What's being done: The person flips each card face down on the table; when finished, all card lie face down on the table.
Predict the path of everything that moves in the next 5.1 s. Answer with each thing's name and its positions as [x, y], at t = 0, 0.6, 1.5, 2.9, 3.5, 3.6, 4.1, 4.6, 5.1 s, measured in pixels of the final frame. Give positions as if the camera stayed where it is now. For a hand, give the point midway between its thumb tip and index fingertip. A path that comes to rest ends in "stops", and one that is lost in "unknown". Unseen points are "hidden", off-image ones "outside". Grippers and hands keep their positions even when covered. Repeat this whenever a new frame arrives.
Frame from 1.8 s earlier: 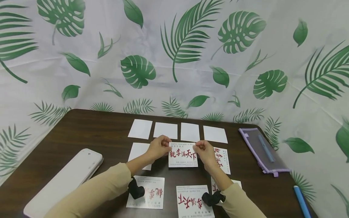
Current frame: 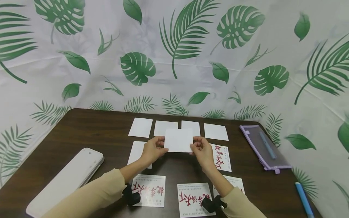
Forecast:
white card with red calligraphy: [179, 140] [178, 154] stops
white card with red calligraphy: [220, 158] [220, 158] [220, 158] [219, 156] [219, 157] [219, 157] [218, 154] [214, 151] [210, 137]
left hand: [168, 144] [168, 156] unknown
right hand: [193, 142] [192, 155] [196, 152] [229, 149] [230, 148] [231, 147] [229, 145] [227, 143] [210, 148]

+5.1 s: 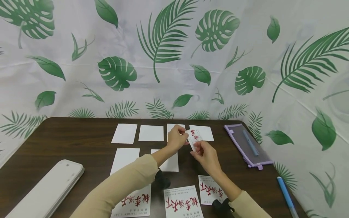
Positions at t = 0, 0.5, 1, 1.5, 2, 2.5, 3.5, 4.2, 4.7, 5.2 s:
white card with red calligraphy: [195, 139] [196, 140] [198, 143] [201, 156] stops
white card with red calligraphy: [134, 201] [134, 201] [134, 201] [134, 201] [134, 201] [134, 201] [130, 195] [129, 196] [128, 198] [130, 191]
left hand: [188, 133] [192, 130] [190, 147] [192, 158] [193, 164] [193, 161] [128, 180] [121, 187] [122, 186] [123, 179]
right hand: [195, 149] [206, 142] [210, 146] [212, 158] [213, 161] [212, 157] [151, 180] [149, 184] [150, 183] [152, 176]

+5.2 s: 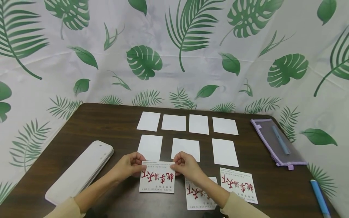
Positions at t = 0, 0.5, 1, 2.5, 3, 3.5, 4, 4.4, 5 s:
white card with red calligraphy: [157, 177] [159, 175] [161, 156] [158, 160] [152, 175] [150, 179] stops
left hand: [148, 165] [149, 161] [150, 149] [146, 162] [141, 173] [139, 177] [139, 178] [150, 172] [186, 181]
right hand: [174, 165] [177, 162] [166, 158] [174, 160] [170, 175] [169, 180] [169, 180] [184, 167] [213, 177]

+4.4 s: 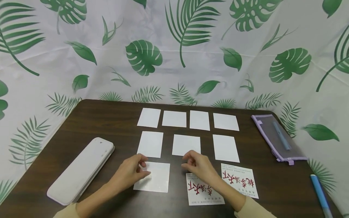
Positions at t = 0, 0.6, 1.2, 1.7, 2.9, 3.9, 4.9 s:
white card with red calligraphy: [204, 189] [205, 189] [205, 188] [205, 188] [197, 150] [194, 152] [194, 177]
left hand: [151, 169] [187, 177] [191, 178] [191, 177] [190, 146] [181, 152] [180, 177]
right hand: [185, 164] [214, 173] [215, 177] [216, 176] [193, 160] [211, 152] [209, 174]

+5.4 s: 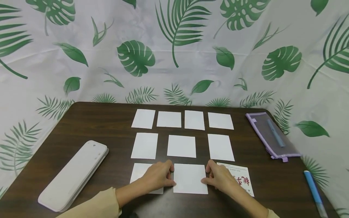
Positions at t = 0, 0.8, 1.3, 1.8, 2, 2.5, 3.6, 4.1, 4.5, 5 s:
white card with red calligraphy: [236, 180] [235, 179] [236, 179] [236, 180] [236, 180] [232, 171] [218, 142] [219, 138] [217, 140] [222, 154]
left hand: [176, 177] [219, 168] [223, 169] [223, 169] [223, 169] [220, 159] [211, 138] [209, 131] [203, 139] [209, 153]
right hand: [206, 175] [244, 168] [245, 169] [247, 170] [247, 169] [246, 159] [216, 153] [235, 140] [235, 141] [238, 152]

